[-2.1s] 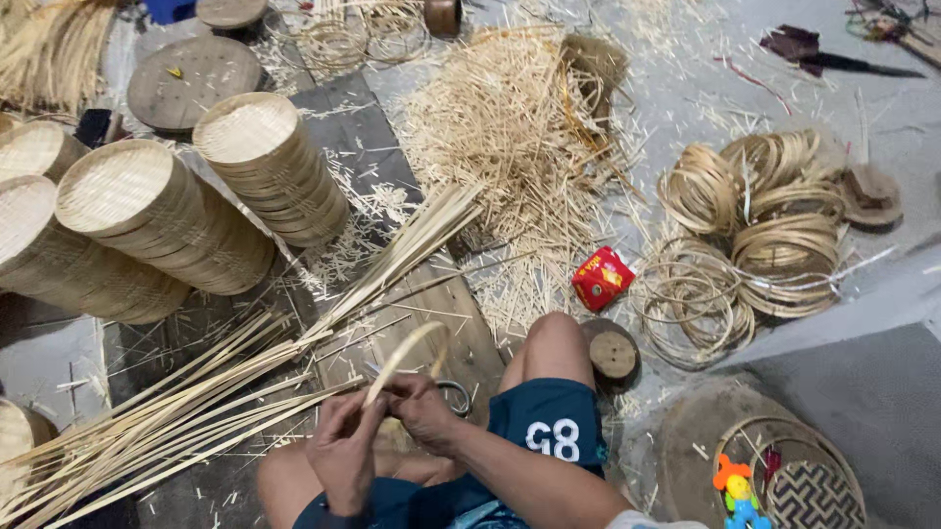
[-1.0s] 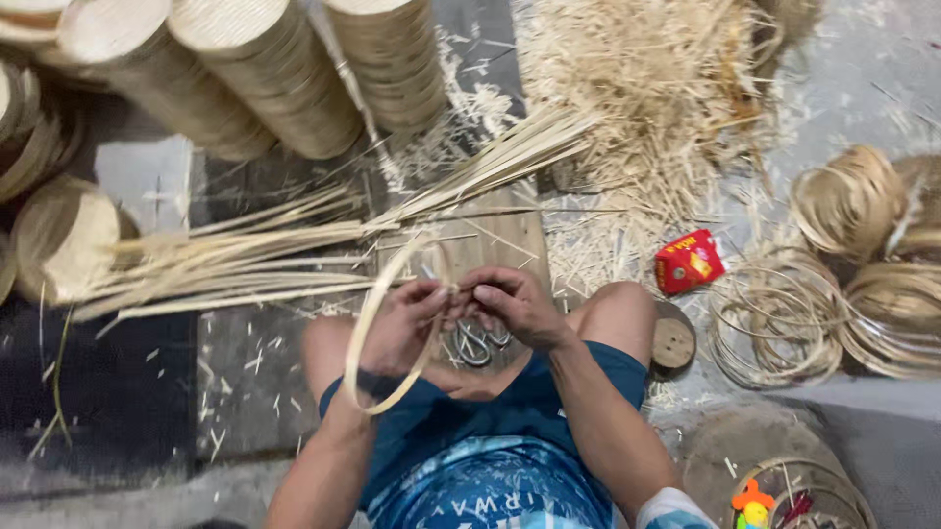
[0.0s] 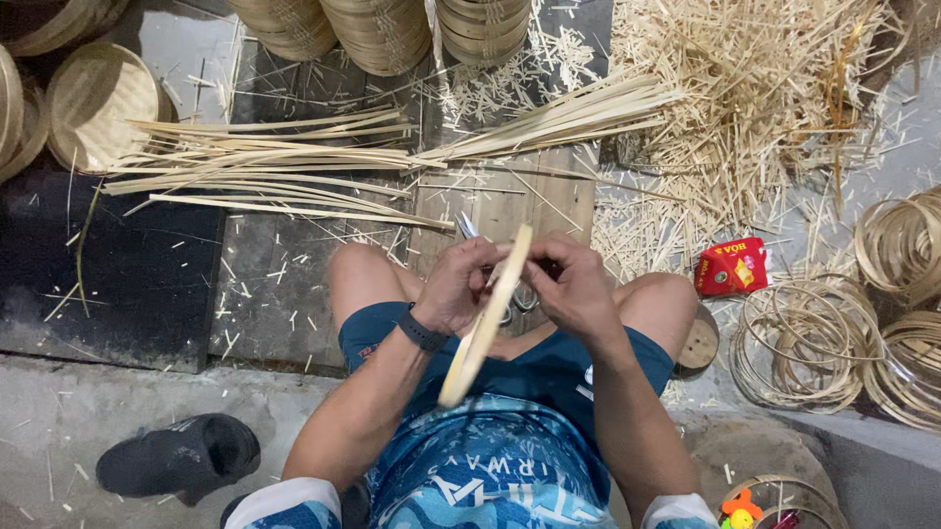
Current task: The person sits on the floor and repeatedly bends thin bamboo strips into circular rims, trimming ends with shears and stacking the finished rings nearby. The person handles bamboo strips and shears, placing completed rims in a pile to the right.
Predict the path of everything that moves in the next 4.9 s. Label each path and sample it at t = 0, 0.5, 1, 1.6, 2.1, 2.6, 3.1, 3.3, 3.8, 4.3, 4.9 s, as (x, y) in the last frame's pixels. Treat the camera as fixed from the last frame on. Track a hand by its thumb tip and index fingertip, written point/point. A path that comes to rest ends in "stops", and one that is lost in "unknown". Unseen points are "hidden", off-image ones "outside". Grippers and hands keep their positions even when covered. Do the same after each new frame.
bamboo strip ring: (487, 314) (597, 299) (600, 321) (549, 244) (494, 235) (512, 231) (522, 226) (549, 337) (536, 348) (522, 295) (525, 292)
left hand: (496, 246)/(495, 256) (555, 288)/(554, 277) (566, 314)/(572, 304) (562, 326)/(573, 317) (522, 294)/(525, 278) (537, 308)/(546, 299) (537, 283)/(544, 265) (527, 280)/(538, 276) (512, 224)/(509, 278) (495, 214)/(490, 244) (502, 211)/(480, 240)
right hand: (527, 264)/(522, 259) (570, 282)/(562, 298) (568, 320)/(563, 335) (592, 327)/(592, 354) (579, 292)/(579, 295) (551, 302)/(558, 333) (565, 298)/(579, 273) (550, 297)/(556, 271) (523, 286)/(527, 279) (556, 223)/(548, 231) (557, 216)/(551, 246)

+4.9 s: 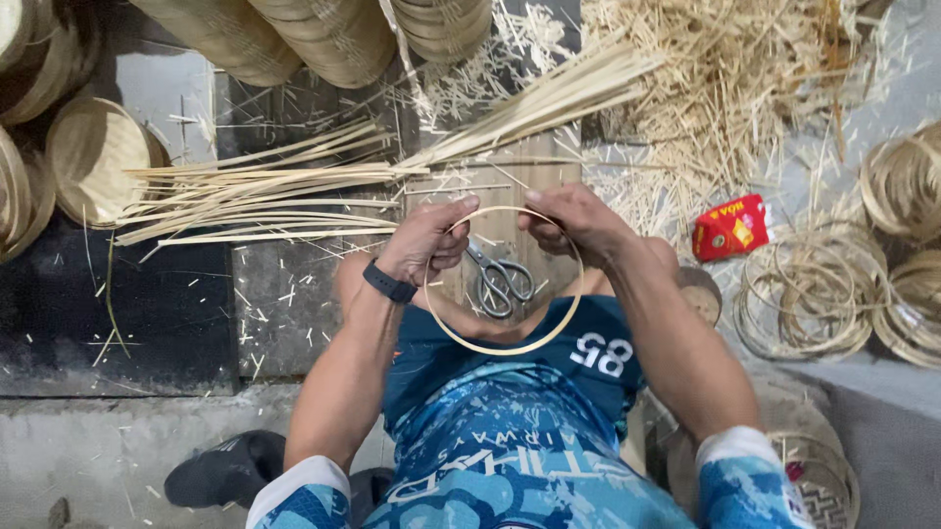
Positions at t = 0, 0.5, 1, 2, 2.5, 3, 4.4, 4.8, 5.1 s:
thin bamboo tying strip: hidden hidden hidden (586, 155) (565, 139) (567, 132) (482, 274) (524, 235) (506, 250)
left hand: (470, 200)/(452, 233) (447, 201)/(451, 226) (381, 293)/(382, 292) (359, 306)/(367, 306) (412, 263)/(409, 256) (505, 224)/(509, 214) (465, 285)/(468, 282) (211, 269)/(224, 273) (394, 268)/(392, 258)
right hand: (529, 198)/(527, 230) (538, 219)/(534, 226) (557, 75)/(552, 82) (519, 158)/(521, 154) (599, 108)/(597, 113) (524, 217)/(521, 211) (513, 254)/(504, 243) (598, 207)/(594, 216) (541, 231)/(530, 229)

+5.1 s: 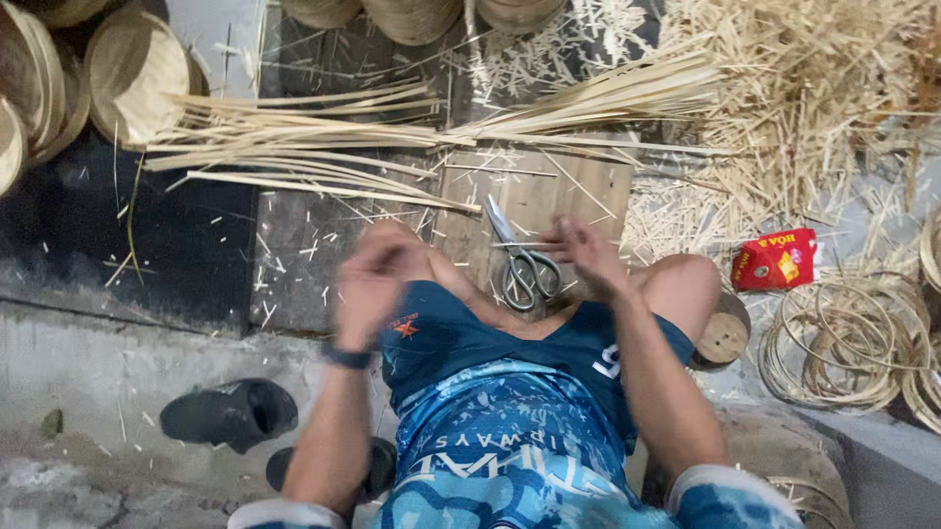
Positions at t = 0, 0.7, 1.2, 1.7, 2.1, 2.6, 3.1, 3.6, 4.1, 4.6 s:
thin bamboo tying strip: (529, 245) (525, 334) (555, 242) (552, 300) (531, 276) (494, 237) (505, 239) (503, 234) (482, 240) (460, 247)
flat bamboo rim strip: (331, 190) (299, 183) (329, 217) (453, 224) (393, 277) (360, 271) (378, 278) (386, 284) (396, 241) (416, 154)
flat bamboo strip: hidden (308, 181) (339, 206) (355, 211) stops
left hand: (412, 258)/(412, 247) (452, 190)/(457, 199) (475, 220)/(484, 222) (227, 199)/(227, 178) (286, 202)/(295, 186) (371, 228)/(381, 231) (395, 228)/(403, 235) (405, 233)/(411, 238) (426, 215)/(436, 219) (422, 216)/(436, 205)
right hand: (569, 231)/(558, 226) (590, 241)/(585, 244) (489, 225)/(489, 224) (692, 200)/(701, 200) (464, 199)/(455, 174) (395, 242)/(358, 242) (407, 241)/(381, 245) (418, 241)/(400, 234) (431, 222)/(426, 205) (466, 219)/(462, 215)

